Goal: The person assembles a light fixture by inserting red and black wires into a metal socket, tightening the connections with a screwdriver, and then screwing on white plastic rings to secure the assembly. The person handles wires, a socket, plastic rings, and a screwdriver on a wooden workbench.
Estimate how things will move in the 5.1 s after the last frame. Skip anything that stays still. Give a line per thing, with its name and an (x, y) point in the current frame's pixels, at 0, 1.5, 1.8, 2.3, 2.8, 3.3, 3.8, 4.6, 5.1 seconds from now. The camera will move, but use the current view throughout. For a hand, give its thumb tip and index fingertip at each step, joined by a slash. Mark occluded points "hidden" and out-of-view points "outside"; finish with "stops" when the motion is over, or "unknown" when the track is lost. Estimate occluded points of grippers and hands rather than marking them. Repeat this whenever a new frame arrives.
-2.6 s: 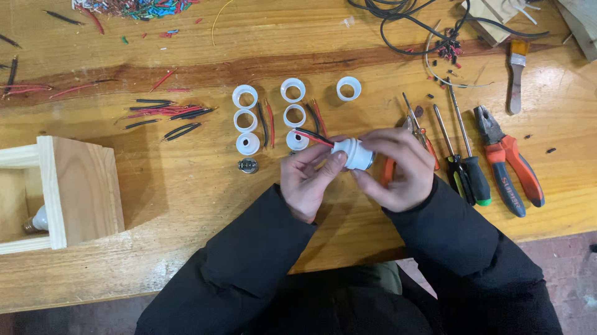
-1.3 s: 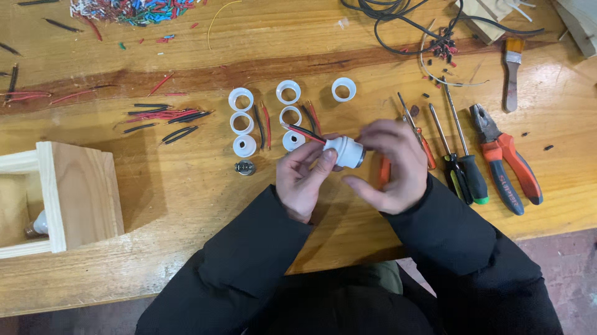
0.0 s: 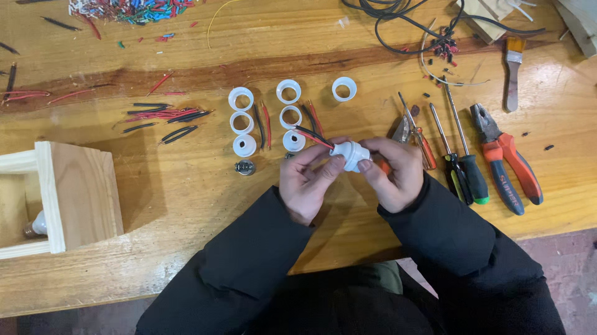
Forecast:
white lamp socket with red and black wires: (350, 155) (346, 157) (353, 158) (343, 159) (344, 162) (342, 152) (320, 148) (324, 148) (316, 139)
white plastic socket collar: (343, 88) (343, 88) (343, 88) (343, 88) (343, 88) (343, 88) (343, 88) (357, 100) (364, 130)
left hand: (345, 157)/(343, 140) (344, 157)/(341, 141) (336, 161)/(334, 152) (343, 161)/(342, 141) (341, 163)/(343, 142) (346, 165)/(336, 139) (309, 148)/(315, 135) (308, 148)/(317, 141) (315, 143)/(314, 121)
right hand: (361, 159)/(358, 149) (343, 171)/(359, 149) (357, 165)/(354, 158) (339, 168)/(355, 156) (341, 174)/(356, 152) (350, 189)/(361, 137) (345, 120)/(337, 106) (354, 122)/(347, 114) (359, 145)/(370, 141)

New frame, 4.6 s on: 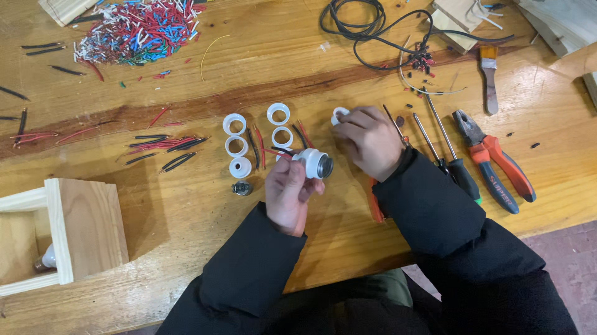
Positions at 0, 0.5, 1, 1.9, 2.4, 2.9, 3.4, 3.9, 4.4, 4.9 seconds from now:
white plastic socket collar: (340, 116) (346, 143) (367, 159) (368, 146) (365, 161) (362, 163) (362, 161) (371, 152) (342, 158) (334, 157)
left hand: (297, 164)/(306, 157) (303, 159)/(301, 139) (317, 163)/(315, 145) (322, 169)/(316, 149) (318, 164)/(313, 147) (329, 173)/(319, 149) (324, 169)/(317, 147) (316, 164)/(317, 148) (312, 162)/(312, 147) (317, 164)/(313, 146)
right hand: (341, 136)/(333, 130) (344, 158)/(354, 153) (333, 168)/(334, 147) (349, 156)/(352, 139) (342, 170)/(354, 160) (337, 175)/(336, 154) (335, 170)/(335, 151) (374, 143)/(357, 142) (336, 174)/(341, 145) (333, 170)/(335, 148)

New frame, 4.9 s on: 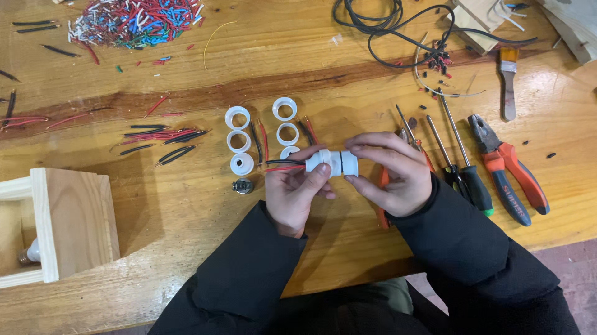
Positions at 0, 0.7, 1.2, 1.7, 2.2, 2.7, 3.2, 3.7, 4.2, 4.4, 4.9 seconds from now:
white plastic socket collar: (350, 163) (351, 164) (350, 166) (348, 169) (348, 170) (350, 170) (346, 169) (346, 168) (349, 174) stops
left hand: (327, 167)/(322, 146) (328, 168)/(324, 146) (326, 169)/(324, 149) (324, 167)/(323, 148) (325, 167)/(324, 150) (328, 169)/(327, 150) (327, 168)/(324, 149) (330, 169)/(325, 146) (331, 173)/(328, 155) stops
right hand: (345, 175)/(350, 151) (353, 180)/(350, 143) (360, 187)/(355, 134) (349, 202)/(354, 135) (342, 196)/(349, 145) (346, 188)/(350, 154) (345, 198)/(348, 140) (341, 187)/(347, 151) (339, 189)/(347, 157) (346, 189)/(352, 159) (344, 191)/(352, 159)

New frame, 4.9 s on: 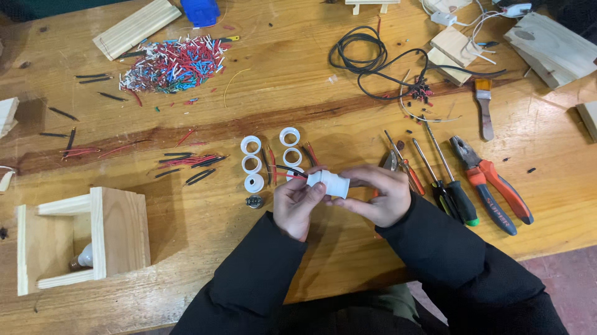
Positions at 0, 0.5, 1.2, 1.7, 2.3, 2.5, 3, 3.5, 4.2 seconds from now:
white lamp socket with red and black wires: (322, 181) (323, 181) (322, 180) (324, 181) (322, 182) (321, 181) (323, 183) (327, 178) (343, 174)
right hand: (336, 199)/(341, 172) (341, 212)/(344, 160) (334, 201)/(343, 165) (335, 198)/(341, 172) (334, 201)/(341, 177) (336, 205)/(343, 178) (340, 207)/(346, 176) (341, 189)/(339, 170) (337, 179)/(348, 163)

